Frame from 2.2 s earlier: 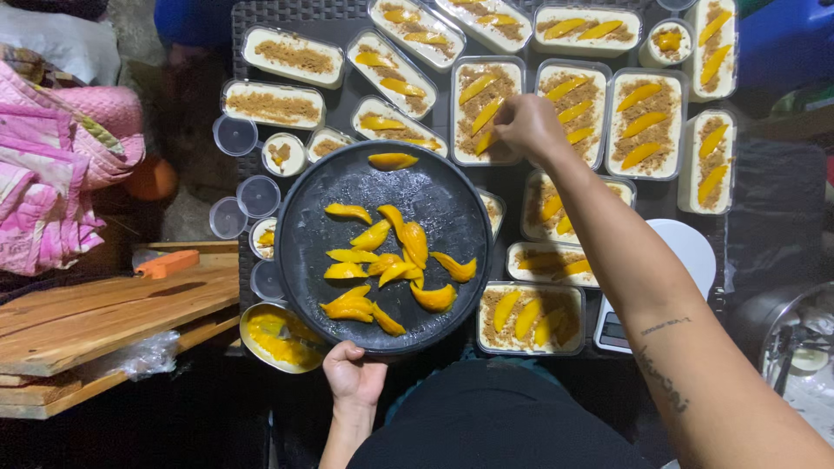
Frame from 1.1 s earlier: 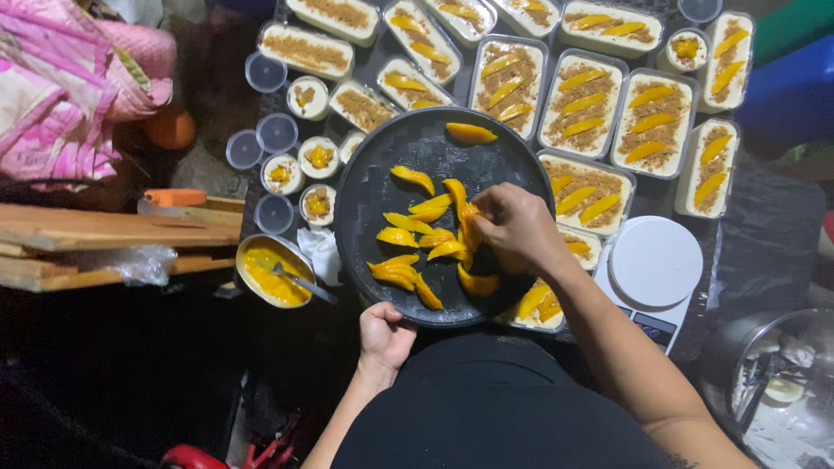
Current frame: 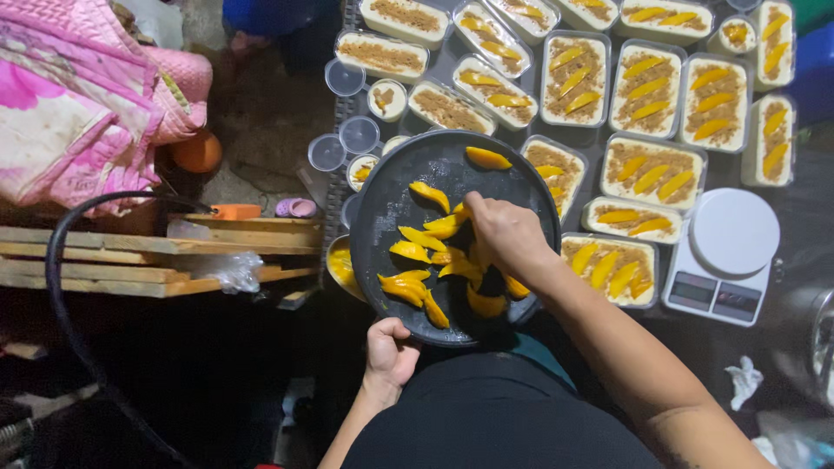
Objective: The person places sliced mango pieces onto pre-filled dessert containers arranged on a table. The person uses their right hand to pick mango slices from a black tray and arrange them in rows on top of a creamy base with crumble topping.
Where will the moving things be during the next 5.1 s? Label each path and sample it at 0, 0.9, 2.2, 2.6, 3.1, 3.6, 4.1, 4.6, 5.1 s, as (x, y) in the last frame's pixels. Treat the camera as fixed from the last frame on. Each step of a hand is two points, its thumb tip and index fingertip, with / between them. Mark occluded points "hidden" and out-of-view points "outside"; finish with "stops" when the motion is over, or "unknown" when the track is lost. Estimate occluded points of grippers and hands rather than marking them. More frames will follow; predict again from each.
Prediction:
round black tray: (455, 238) (410, 245) (367, 249) (379, 233) (399, 220) (418, 219) (415, 231) (378, 247) (364, 250)
mango slice: (463, 208) (450, 226) (428, 105) stops
mango slice: hidden (461, 284) hidden hidden hidden (471, 245) (470, 257) (492, 137) (445, 115)
left hand: (403, 330)/(408, 317) (357, 332)/(362, 319) (335, 343)/(343, 309) (342, 327)/(353, 298) (358, 317)/(367, 289) (370, 317)/(383, 287) (371, 324)/(383, 294) (346, 345)/(353, 307) (339, 349)/(342, 308)
right hand: (477, 219)/(475, 207) (467, 224)/(467, 216) (451, 102)/(447, 97) (459, 112)/(454, 107) (483, 221)/(480, 213) (480, 255)/(485, 250) (476, 252)/(475, 243) (497, 133)/(496, 128) (440, 116)/(440, 112)

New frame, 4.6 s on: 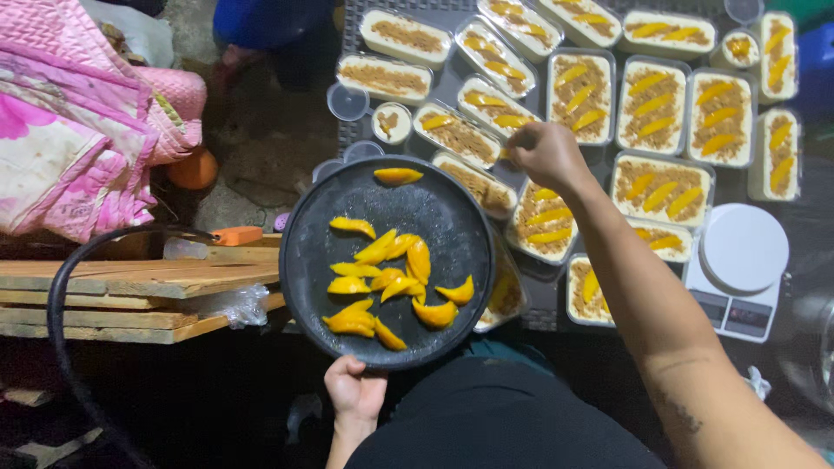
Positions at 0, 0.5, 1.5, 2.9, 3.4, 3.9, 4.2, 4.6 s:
round black tray: (387, 262) (373, 265) (403, 238) (425, 242) (442, 247) stops
mango slice: (504, 154) (452, 128) (446, 140) stops
mango slice: (353, 225) (353, 225) (353, 225) (353, 225) (386, 200) (390, 202) (392, 215) (387, 217)
left hand: (357, 363)/(363, 323) (351, 367)/(351, 324) (371, 341)/(379, 308) (383, 339)/(392, 312) (390, 340)/(401, 317) (388, 340)/(396, 321) stops
right hand: (509, 149)/(507, 144) (450, 131)/(449, 126) (445, 236)/(448, 221) (463, 249)/(460, 236) (408, 207)/(406, 190) (422, 205)/(412, 190) (430, 215)/(426, 210) (438, 223)/(432, 214)

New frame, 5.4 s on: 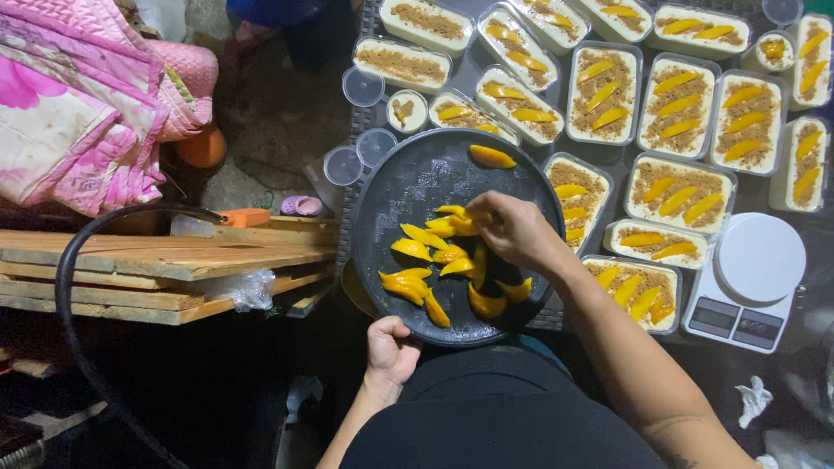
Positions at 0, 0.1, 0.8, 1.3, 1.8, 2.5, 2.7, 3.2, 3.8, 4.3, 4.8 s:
round black tray: (457, 237) (458, 237) (368, 238) (338, 238) (362, 242) (380, 237) (413, 233) (435, 238) (354, 233) (383, 239) (336, 232)
mango slice: hidden (480, 218) (478, 185) (477, 164) (465, 161) (475, 162) stops
mango slice: hidden hidden hidden hidden hidden hidden hidden (449, 230) (516, 180) (500, 181) (507, 183)
left hand: (402, 328)/(405, 317) (402, 327)/(403, 318) (342, 341)/(346, 299) (324, 345)/(321, 300) (341, 348)/(341, 304) (353, 342)/(357, 298) (376, 334)/(385, 300) (388, 335)/(396, 308) (335, 340)/(336, 295) (355, 341)/(359, 298) (322, 340)/(319, 292)
right hand: (476, 224)/(473, 212) (477, 226)/(471, 215) (562, 160)/(560, 159) (486, 162)/(482, 157) (477, 154)/(480, 150) (503, 160)/(499, 153) (462, 224)/(456, 204) (460, 233)/(457, 227) (526, 180)/(522, 173) (507, 180)/(511, 174) (545, 182)/(541, 177)

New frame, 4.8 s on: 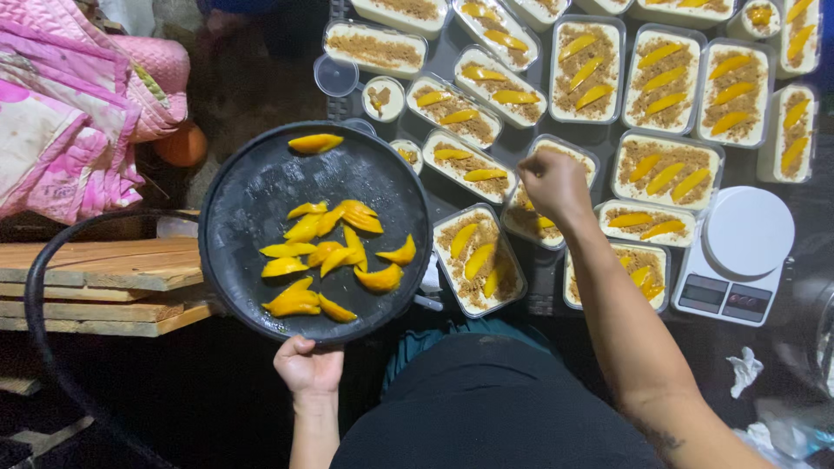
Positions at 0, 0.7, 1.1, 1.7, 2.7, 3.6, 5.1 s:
round black tray: (315, 233) (440, 252) (434, 255) (420, 239) (418, 240) (414, 224) (416, 227)
mango slice: hidden (445, 250) (437, 239) (437, 150) (338, 69) (344, 64) (344, 64)
left hand: (306, 343)/(301, 295) (381, 346)/(384, 338) (376, 347)/(384, 328) (371, 327)/(377, 310) (368, 324)/(381, 288) (369, 320)/(379, 289) (372, 319)/(380, 288)
right hand: (522, 171)/(519, 167) (460, 267)/(452, 244) (444, 257)/(443, 250) (453, 145)/(450, 139) (353, 64)/(354, 61) (394, 206)/(378, 184) (395, 224)/(380, 201)

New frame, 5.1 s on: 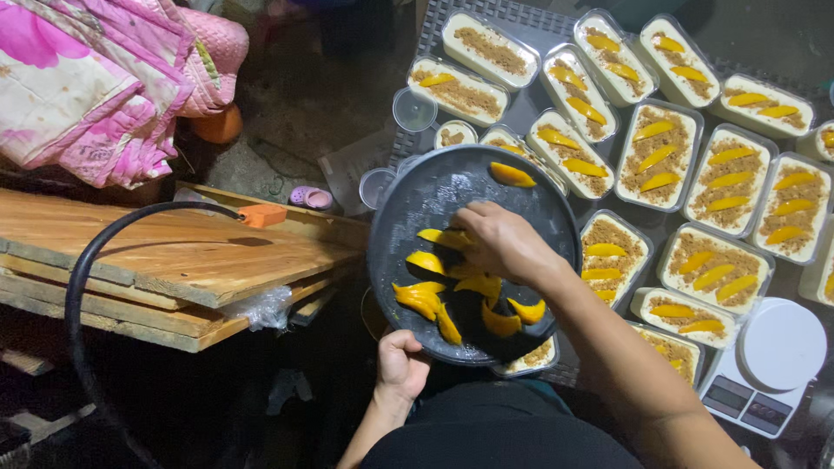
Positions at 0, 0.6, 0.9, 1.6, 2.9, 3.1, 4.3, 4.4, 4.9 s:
round black tray: (474, 255) (469, 248) (473, 250) (466, 248) (460, 250) (458, 251) (464, 251) (463, 252) (463, 244)
mango slice: hidden (460, 227) (450, 219) (463, 230) (449, 80) (451, 89) (459, 90) stops
right hand: (466, 253)/(457, 227) (463, 237)/(452, 224) (463, 217)/(457, 212) (472, 227)/(470, 215) (464, 78)/(457, 70) (461, 88)/(462, 78) (488, 97)/(490, 87) (493, 95)/(498, 84) (507, 191)/(489, 176)

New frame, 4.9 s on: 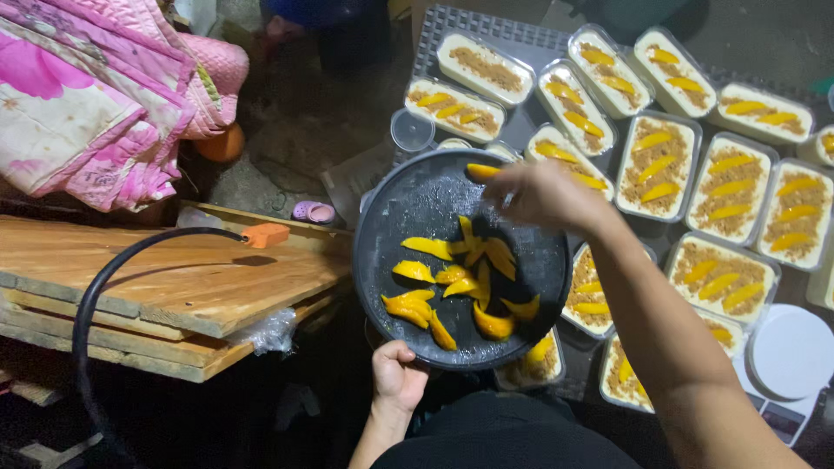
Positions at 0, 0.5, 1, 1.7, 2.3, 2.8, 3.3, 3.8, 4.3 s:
round black tray: (463, 261) (472, 269) (465, 272) (457, 270) (456, 270) (459, 265) (475, 274) (481, 281) (481, 281)
mango slice: hidden hidden (481, 266) (485, 128) (487, 128) (494, 129) stops
mango slice: (485, 172) (485, 172) (485, 172) (485, 172) (485, 172) (485, 172) (523, 195) (518, 215) (516, 213)
left hand: (408, 351)/(421, 320) (413, 360)/(424, 331) (410, 357)/(422, 327) (404, 358)/(416, 327) (403, 360)/(415, 327) (404, 356)/(413, 336) (412, 369)/(422, 345) (418, 366)/(425, 350) (417, 365)/(427, 346)
right hand: (504, 210)/(486, 195) (487, 284)/(470, 266) (491, 268)/(480, 261) (490, 126)/(486, 115) (488, 132)/(496, 118) (524, 183)/(515, 170) (523, 210)/(525, 196) (517, 219)/(526, 209) (517, 223)/(517, 205)

